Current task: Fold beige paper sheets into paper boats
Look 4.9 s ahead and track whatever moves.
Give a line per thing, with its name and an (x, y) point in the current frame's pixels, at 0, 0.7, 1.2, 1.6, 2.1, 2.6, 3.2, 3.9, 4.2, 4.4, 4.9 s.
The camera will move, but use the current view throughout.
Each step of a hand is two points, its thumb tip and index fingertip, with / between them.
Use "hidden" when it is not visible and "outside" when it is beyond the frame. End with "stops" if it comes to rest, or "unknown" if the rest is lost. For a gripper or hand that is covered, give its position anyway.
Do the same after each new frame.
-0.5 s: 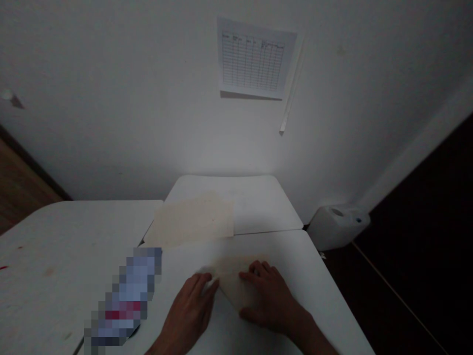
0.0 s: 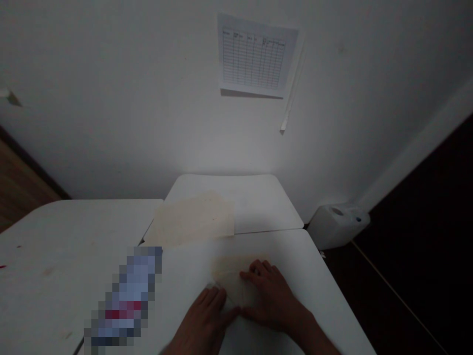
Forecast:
left hand: (220, 324)/(241, 311) (201, 293)/(215, 276) (205, 296)/(224, 285) (205, 294)/(221, 283) (205, 296)/(221, 283) (213, 296)/(222, 284) (227, 294)/(221, 282) (207, 268)/(206, 268) (208, 267)/(207, 270) (215, 273)/(219, 274) (229, 289)/(231, 290)
right hand: (241, 317)/(240, 277) (245, 321)/(240, 277) (242, 313)/(230, 292) (232, 312)/(219, 288) (247, 332)/(237, 313) (249, 305)/(245, 306) (244, 320)/(236, 278) (243, 320)/(236, 280) (244, 324)/(238, 279) (244, 324)/(237, 277) (248, 335)/(243, 277)

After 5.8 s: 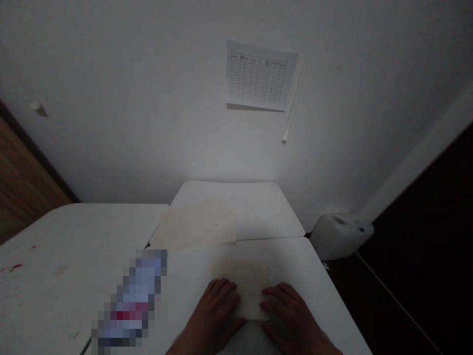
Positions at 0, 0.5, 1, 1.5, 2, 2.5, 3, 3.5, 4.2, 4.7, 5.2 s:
folded beige paper sheet: (244, 286) (243, 286) (239, 282) (234, 280) (234, 279) (234, 278) (237, 277) (240, 279) stops
left hand: (239, 319)/(242, 303) (229, 309)/(239, 299) (229, 308)/(237, 307) (231, 306)/(236, 312) (234, 311)/(239, 310) (233, 308)/(241, 307) (232, 309)/(238, 309) (230, 308)/(238, 311) (234, 313)/(239, 306) (234, 317)/(239, 309) (230, 307)/(238, 310)
right hand: (270, 326)/(261, 308) (266, 320)/(264, 325) (251, 291)/(249, 287) (243, 283)/(240, 266) (244, 280)/(241, 263) (244, 279)/(242, 261) (250, 278)/(245, 276) (252, 308)/(243, 306) (254, 325)/(239, 311) (261, 294)/(253, 283) (261, 281)/(257, 279)

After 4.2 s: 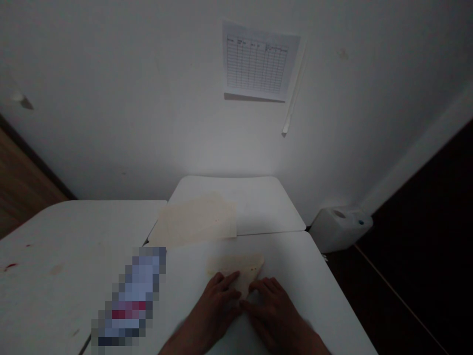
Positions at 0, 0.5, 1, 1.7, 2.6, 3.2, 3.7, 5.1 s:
folded beige paper sheet: (241, 276) (242, 276) (242, 277) (240, 276) (236, 282) (237, 286) (237, 288) (235, 294)
left hand: (235, 307)/(240, 300) (235, 311)/(240, 303) (231, 302)/(239, 305) (230, 310)/(241, 293) (228, 313)/(237, 309) (229, 325)/(241, 296) (231, 315)/(240, 307) (216, 348)/(233, 301)
right hand: (255, 320)/(240, 306) (262, 288)/(254, 278) (262, 276)/(258, 274) (243, 309)/(244, 279) (253, 297)/(246, 298) (251, 307)/(248, 308) (255, 310)/(247, 308) (254, 302)/(254, 306)

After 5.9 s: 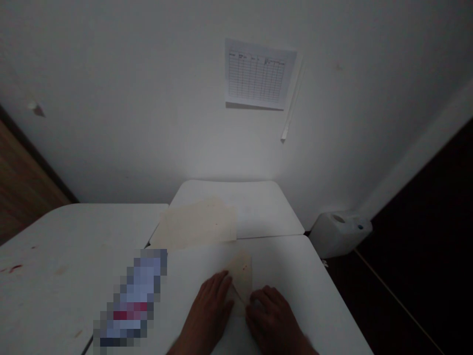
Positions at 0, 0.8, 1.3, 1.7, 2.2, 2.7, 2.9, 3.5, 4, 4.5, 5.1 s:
left hand: (226, 299)/(235, 280) (231, 291)/(240, 290) (229, 288)/(234, 273) (227, 287)/(234, 270) (227, 289)/(233, 275) (229, 284)/(231, 281) (229, 285)/(231, 285) (224, 287)/(232, 280) (234, 302)/(240, 303) (230, 304)/(238, 304) (232, 301)/(240, 288)
right hand: (252, 317)/(248, 317) (259, 294)/(255, 295) (247, 290)/(240, 273) (246, 290)/(240, 268) (245, 289)/(240, 273) (242, 280)/(243, 279) (242, 283)/(244, 280) (243, 280)/(244, 277) (243, 280)/(244, 277) (246, 284)/(244, 286) (251, 295)/(243, 288)

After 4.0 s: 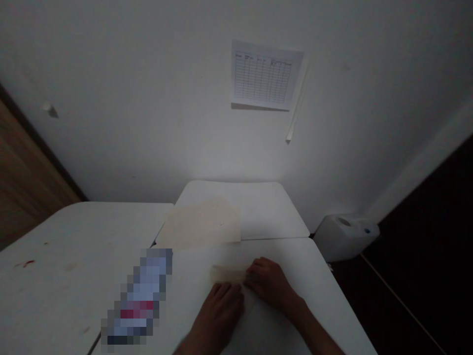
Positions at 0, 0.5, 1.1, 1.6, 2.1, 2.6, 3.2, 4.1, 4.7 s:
folded beige paper sheet: (242, 284) (239, 284) (244, 288) (243, 289) (244, 290) (246, 290) (242, 289) (233, 291) (238, 291)
left hand: (238, 304)/(244, 305) (234, 306)/(242, 307) (236, 303)/(244, 290) (236, 303)/(244, 291) (236, 305)/(243, 293) (236, 303)/(244, 293) (234, 306)/(244, 288) (212, 314)/(221, 293) (231, 312)/(237, 284)
right hand: (247, 282)/(248, 279) (250, 287)/(248, 288) (255, 297)/(247, 291) (250, 291)/(240, 284) (261, 291)/(253, 280) (272, 287)/(265, 280) (246, 289)/(238, 282) (246, 286)/(240, 283) (249, 289)/(240, 280)

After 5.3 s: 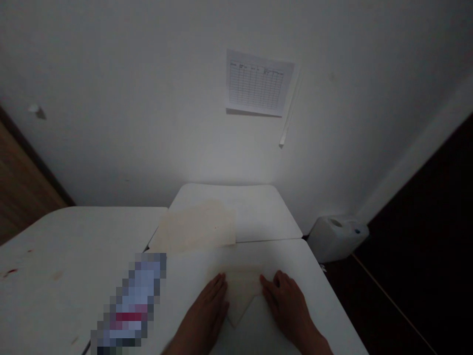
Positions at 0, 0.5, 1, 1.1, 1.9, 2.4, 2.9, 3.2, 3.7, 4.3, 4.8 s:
folded beige paper sheet: (239, 292) (236, 290) (237, 293) (236, 295) (241, 273) (239, 289) (238, 291) (244, 290) (242, 285) (244, 284) (240, 288)
left hand: (225, 307)/(230, 285) (219, 282)/(228, 277) (219, 284)/(224, 272) (219, 285)/(223, 280) (217, 282)/(230, 276) (212, 307)/(231, 294) (225, 317)/(232, 295) (225, 313)/(231, 299) (223, 296)/(228, 296) (226, 281)/(227, 284) (225, 281)/(226, 284)
right hand: (267, 289)/(261, 278) (249, 283)/(245, 263) (249, 285)/(249, 272) (249, 286)/(248, 274) (259, 274)/(250, 272) (261, 306)/(251, 292) (255, 313)/(247, 290) (271, 309)/(261, 290) (266, 295)/(260, 290) (263, 285)/(262, 269) (253, 302)/(244, 296)

